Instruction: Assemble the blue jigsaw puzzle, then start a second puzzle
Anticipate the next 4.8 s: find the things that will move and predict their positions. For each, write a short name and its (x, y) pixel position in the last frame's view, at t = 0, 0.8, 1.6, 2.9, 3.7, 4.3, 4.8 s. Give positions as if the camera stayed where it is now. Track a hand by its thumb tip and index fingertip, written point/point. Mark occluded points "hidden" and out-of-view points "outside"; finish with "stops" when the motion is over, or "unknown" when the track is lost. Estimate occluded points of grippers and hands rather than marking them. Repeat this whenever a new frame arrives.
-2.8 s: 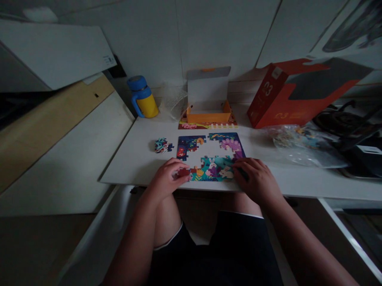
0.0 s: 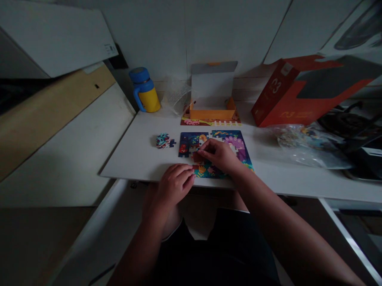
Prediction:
reddish-brown puzzle piece: (198, 156) (199, 147) (197, 150) (194, 149) (194, 149) (194, 148) (196, 144)
left hand: (193, 177)/(198, 173) (193, 176)/(196, 174) (192, 174)/(193, 167) stops
right hand: (199, 152)/(202, 152) (203, 147)/(204, 139) (202, 147)/(198, 141) (198, 150)/(199, 150) (196, 151)/(200, 152) (198, 148)/(198, 146) (200, 143)/(205, 146)

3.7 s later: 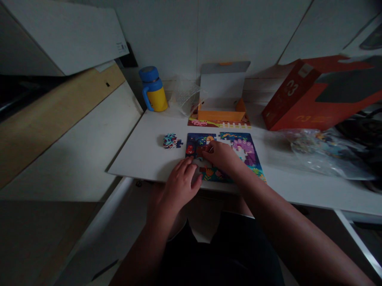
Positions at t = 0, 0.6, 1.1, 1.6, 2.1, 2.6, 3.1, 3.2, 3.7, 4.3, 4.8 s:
reddish-brown puzzle piece: (201, 150) (202, 149) (204, 146) (201, 148) (204, 146) (213, 138) (213, 137) (212, 138) (213, 137) (213, 137) (222, 130)
left hand: (199, 175)/(200, 170) (199, 175)/(199, 170) (199, 175)/(199, 169) (198, 174)/(198, 167) (193, 170)/(195, 167) (170, 145)/(165, 137) (169, 142)/(165, 137) stops
right hand: (203, 152)/(207, 154) (206, 149)/(205, 147) (209, 144)/(213, 148) (206, 150)/(209, 142) (207, 146)/(208, 143) (218, 135)/(220, 133) (219, 135)/(222, 135) (218, 136)/(221, 136) (214, 140)/(217, 134) (216, 136)/(218, 141) (226, 132)/(227, 136)

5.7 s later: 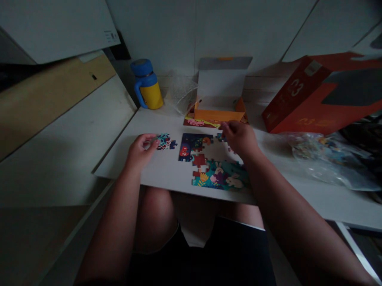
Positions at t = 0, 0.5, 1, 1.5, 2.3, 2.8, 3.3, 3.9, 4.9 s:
reddish-brown puzzle piece: (199, 160) (199, 160) (199, 160) (199, 139) (217, 129) (199, 153) (197, 153) (194, 148) (216, 123)
left hand: (158, 141)/(155, 137) (184, 156)/(183, 151) (197, 168)/(197, 157) (198, 141)/(191, 143) (181, 132)/(178, 135) (190, 148)/(191, 149) (191, 148)/(192, 150) (189, 145)/(192, 142) (184, 139)/(186, 136)
right hand: (220, 124)/(220, 134) (239, 113)/(232, 125) (242, 113)/(233, 122) (211, 130)/(212, 144) (220, 126)/(225, 138) (202, 151)/(210, 161) (202, 150)/(210, 161) (205, 141)/(202, 153) (221, 124)/(221, 132)

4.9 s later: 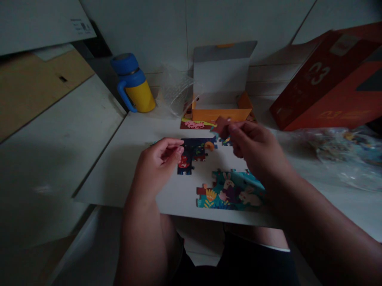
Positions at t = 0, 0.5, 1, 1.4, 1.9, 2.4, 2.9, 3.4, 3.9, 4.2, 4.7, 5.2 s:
reddish-brown puzzle piece: (222, 126) (313, 92) (286, 98) (250, 112) (201, 170) (201, 170) (200, 164) (200, 171) (205, 165) (227, 148) (235, 144) (233, 146)
left hand: (183, 150)/(184, 144) (210, 189)/(215, 181) (187, 165)/(196, 158) (186, 162)/(194, 155) (185, 167)/(190, 161) (185, 168)/(190, 159) (188, 162)/(195, 156) (192, 168)/(200, 162) (195, 177)/(196, 176) (162, 153)/(154, 147) (161, 154)/(153, 149) (162, 155)/(154, 146)
right hand: (229, 127)/(229, 137) (305, 103)/(314, 114) (290, 99)/(291, 118) (256, 110)/(257, 123) (204, 166)/(204, 167) (205, 167)/(207, 169) (204, 167)/(200, 154) (203, 170)/(202, 167) (204, 156)/(201, 155) (221, 140)/(222, 142) (230, 136)/(231, 138) (228, 137)/(230, 139)

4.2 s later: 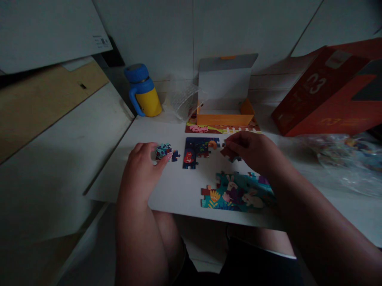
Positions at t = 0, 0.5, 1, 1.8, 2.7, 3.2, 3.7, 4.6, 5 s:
reddish-brown puzzle piece: (230, 152) (238, 148) (236, 150) stops
teal leaf-patterned puzzle piece: (163, 149) (163, 150) (163, 151) (164, 151) (189, 189) (189, 192) (193, 195) (197, 197) (198, 198)
left hand: (169, 155)/(161, 148) (167, 155)/(159, 151) (168, 157)/(160, 148) (167, 158)/(158, 150) (188, 201)/(190, 180) (190, 201)/(189, 190) (193, 203)/(196, 190) (196, 203)/(200, 190) (196, 202)/(204, 196)
right hand: (224, 143)/(226, 146) (233, 140)/(234, 142) (231, 141)/(233, 143) (230, 143)/(231, 145) stops

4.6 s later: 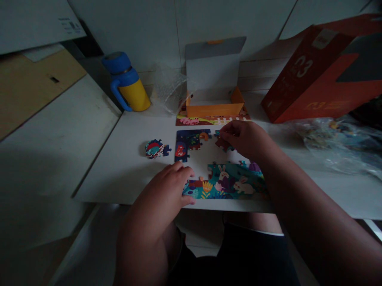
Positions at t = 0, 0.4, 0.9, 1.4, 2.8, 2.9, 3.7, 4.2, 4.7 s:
reddish-brown puzzle piece: (224, 141) (224, 142) (248, 119) (232, 128) (206, 158) (206, 158) (210, 151) stops
red, teal and blue puzzle piece: (154, 146) (154, 146) (154, 146) (154, 146) (153, 145) (154, 143) (172, 172) (169, 175) (169, 175)
left hand: (189, 196)/(192, 183) (189, 195)/(196, 188) (195, 192)/(203, 185) (164, 170)/(162, 162) (154, 150)/(145, 144) (155, 150)/(146, 142) (169, 179)/(167, 166) (165, 172)/(170, 172) (166, 168)/(172, 171)

